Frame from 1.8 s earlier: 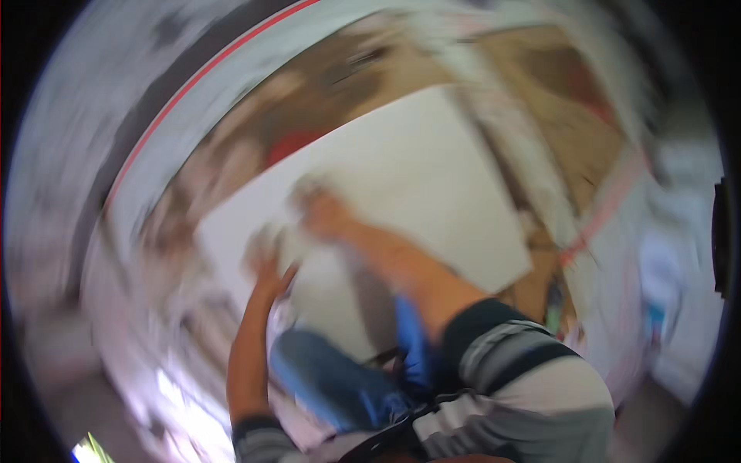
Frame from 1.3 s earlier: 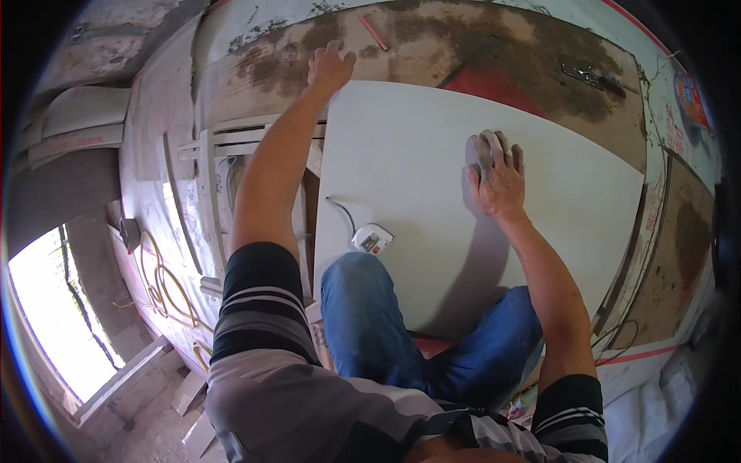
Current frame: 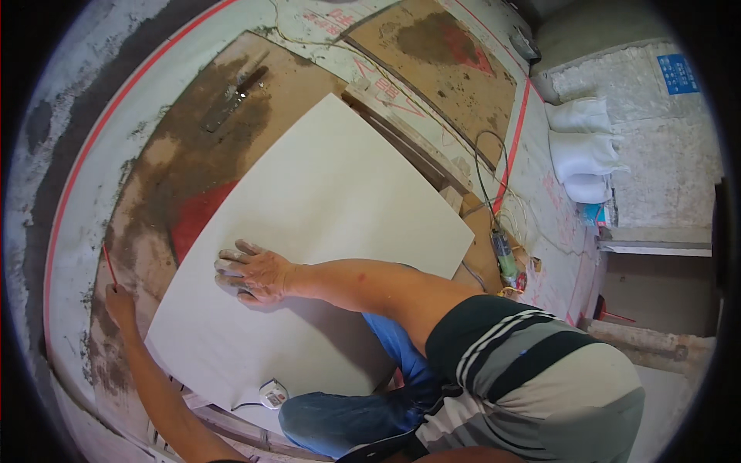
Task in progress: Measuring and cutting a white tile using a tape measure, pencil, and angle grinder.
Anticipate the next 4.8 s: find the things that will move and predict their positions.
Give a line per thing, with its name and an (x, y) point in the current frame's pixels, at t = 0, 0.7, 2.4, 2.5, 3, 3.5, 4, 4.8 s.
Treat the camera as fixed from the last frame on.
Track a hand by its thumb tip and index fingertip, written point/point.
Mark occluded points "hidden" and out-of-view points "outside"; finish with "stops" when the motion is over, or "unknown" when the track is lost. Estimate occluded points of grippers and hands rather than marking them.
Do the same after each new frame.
red pencil: (110, 266) (273, 299) (348, 243) (359, 233) (334, 237) (417, 130) (370, 115) (355, 104)
white and blue tape measure: (273, 395) (255, 354) (331, 266) (340, 264) (327, 259) (196, 406) (171, 384) (171, 385)
left hand: (120, 286)/(120, 290) (275, 364)/(272, 355) (370, 283)/(323, 257) (382, 281)/(332, 254) (341, 277)/(320, 262) (202, 395)/(197, 388) (171, 374)/(167, 371) (174, 375)/(172, 366)
right hand: (242, 298)/(220, 278) (254, 313)/(265, 333) (344, 266)/(347, 267) (348, 259)/(352, 264) (333, 256)/(342, 259) (398, 144)/(400, 146) (363, 127)/(370, 134) (344, 116)/(350, 121)

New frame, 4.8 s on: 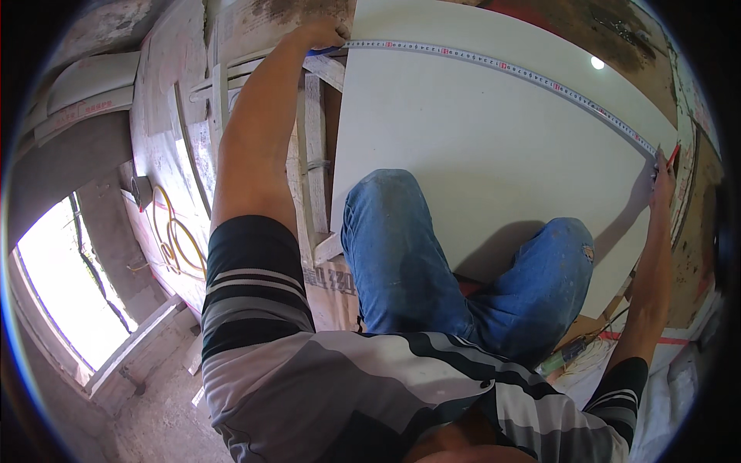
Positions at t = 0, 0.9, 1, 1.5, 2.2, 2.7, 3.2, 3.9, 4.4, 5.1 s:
red pencil: (671, 159) (671, 158) (671, 158) (668, 153) (665, 153) (669, 170) (667, 175) (659, 151) stops
white and blue tape measure: (326, 46) (320, 44) (319, 45) (318, 45) (319, 44) (323, 43) (308, 44) (304, 37) stops
left hand: (340, 46)/(348, 42) (339, 43)/(346, 41) (338, 41)/(344, 39) (344, 43)/(345, 41) (346, 42)/(347, 38) (345, 39)/(346, 37) (327, 35)/(326, 35) (331, 29)/(330, 31) stops
right hand: (660, 150)/(656, 157) (657, 152)/(654, 157) (657, 153)/(654, 158) (657, 155)/(654, 160) (657, 156)/(654, 160) (669, 177)/(661, 178) (665, 187)/(664, 182) (661, 156)/(660, 156) stops

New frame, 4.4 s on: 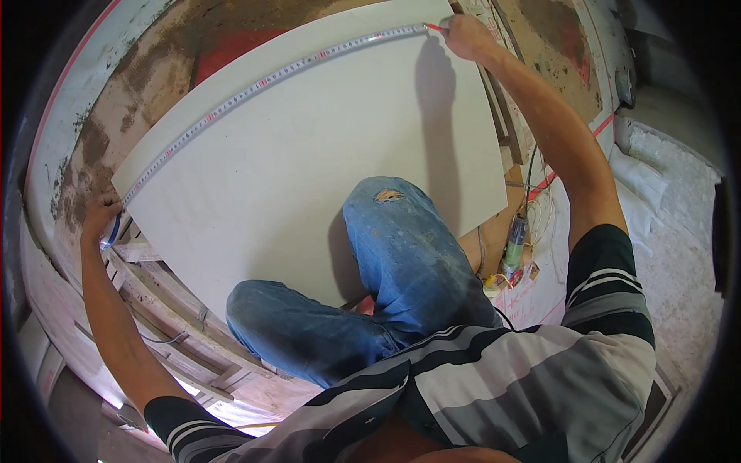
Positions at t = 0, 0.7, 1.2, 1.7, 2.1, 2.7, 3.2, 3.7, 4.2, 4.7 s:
red pencil: (437, 28) (435, 27) (461, 73) (504, 87) (474, 67) (472, 59) (472, 68) (484, 128) (491, 132) (498, 180)
white and blue tape measure: (111, 229) (113, 233) (135, 256) (132, 257) (131, 262) (124, 250) (138, 268) (172, 299) (166, 304) (199, 333)
left hand: (117, 205)/(119, 205) (120, 211)/(121, 211) (143, 238)/(141, 237) (141, 237)/(140, 239) (141, 239)/(141, 241) (133, 228)/(134, 228) (148, 251)/(146, 250) (179, 283)/(177, 280) (174, 288)/(173, 286) (202, 313)/(202, 314)
right hand: (441, 28)/(445, 30) (445, 30)/(449, 32) (470, 91)/(468, 86) (487, 73)/(471, 77) (461, 58)/(450, 65) (442, 57)/(444, 62) (447, 69)/(449, 76) (462, 127)/(464, 129) (468, 131)/(471, 135) (478, 174)/(482, 176)

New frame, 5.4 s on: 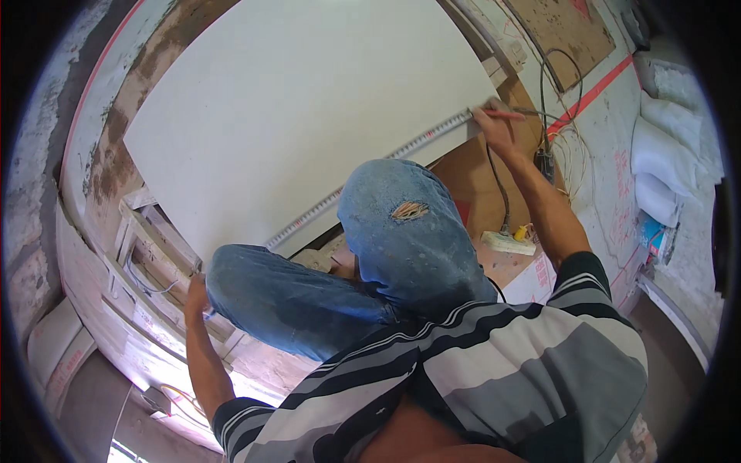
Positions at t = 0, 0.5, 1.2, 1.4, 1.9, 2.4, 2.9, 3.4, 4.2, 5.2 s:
red pencil: (500, 115) (525, 149) (296, 107) (263, 94) (188, 181) (181, 191) (169, 176) (224, 7) (219, 55) (174, 224)
white and blue tape measure: (208, 308) (231, 320) (200, 332) (226, 357) (295, 317) (281, 291) (276, 296) (296, 267) (331, 322) (316, 327)
large white tile: (307, 104) (307, 104) (307, 104) (307, 104) (307, 104) (307, 104) (307, 104) (288, 94) (304, 156) (291, 162)
left hand: (220, 279)/(217, 279) (234, 300)/(231, 295) (216, 307)/(218, 306) (241, 328)/(243, 325) (284, 293)/(285, 286) (271, 283)/(264, 275) (246, 281)/(254, 280) (263, 255)/(271, 250) (305, 312)/(311, 310) (290, 318)/(295, 313)
right hand: (474, 110)/(481, 116) (504, 143)/(506, 149) (308, 126)/(326, 127) (271, 122)/(298, 120) (180, 162)/(183, 159) (178, 179)/(171, 173) (159, 163)/(151, 159) (228, 6)/outside (228, 53)/(229, 43) (189, 227)/(182, 215)

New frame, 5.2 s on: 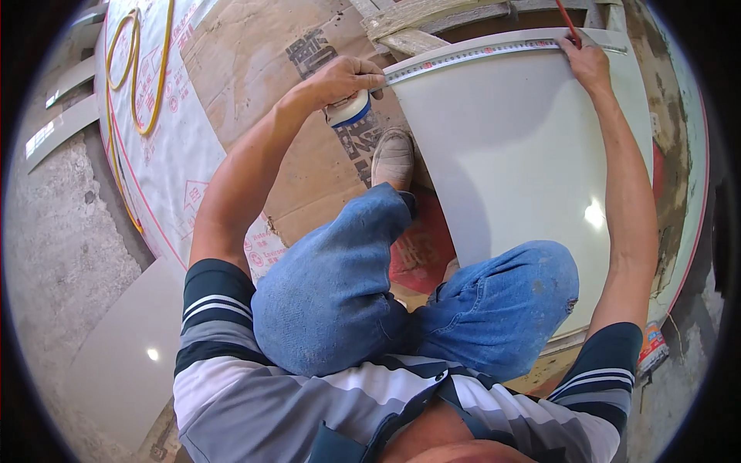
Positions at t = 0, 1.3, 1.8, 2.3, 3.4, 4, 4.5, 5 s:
red pencil: (568, 23) (647, 60) (638, 50) hidden (662, 155) (620, 337) outside (633, 319)
white and blue tape measure: (348, 109) (343, 106) (341, 105) (340, 107) (375, 191) (293, 229) (328, 350) (391, 264)
left hand: (382, 82)/(381, 87) (374, 80)/(372, 84) (372, 80)/(372, 88) (371, 81)/(371, 89) (406, 168)/(403, 178) (337, 187)/(332, 206) (360, 327)/(356, 334) (416, 240)/(418, 247)
right hand: (558, 36)/(566, 32) (632, 57)/(624, 60) (645, 51)/(638, 52) (629, 39)/(626, 40) (652, 144)/(644, 146) (618, 322)/(607, 323) outside (628, 313)/(623, 316)

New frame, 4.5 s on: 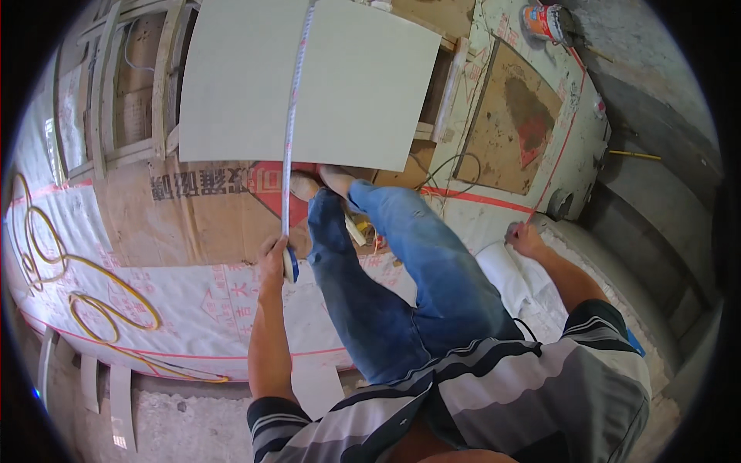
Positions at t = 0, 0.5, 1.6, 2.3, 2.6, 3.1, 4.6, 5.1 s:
red pencil: (527, 222) (432, 34) outside hidden hidden hidden (399, 4) (426, 22)
white and blue tape measure: (289, 264) (284, 203) (262, 189) (261, 191) (248, 192) (264, 192) (347, 197) (370, 198)
left hand: (285, 238)/(291, 243) (278, 181)/(284, 182) (258, 169)/(261, 173) (256, 171)/(261, 175) (243, 172)/(247, 174) (261, 173)/(265, 176) (341, 177)/(346, 181) (362, 179)/(365, 182)
right hand: (510, 237)/(512, 239) (420, 39)/(427, 43) outside outside outside outside (385, 13)/(384, 12) (409, 24)/(409, 24)

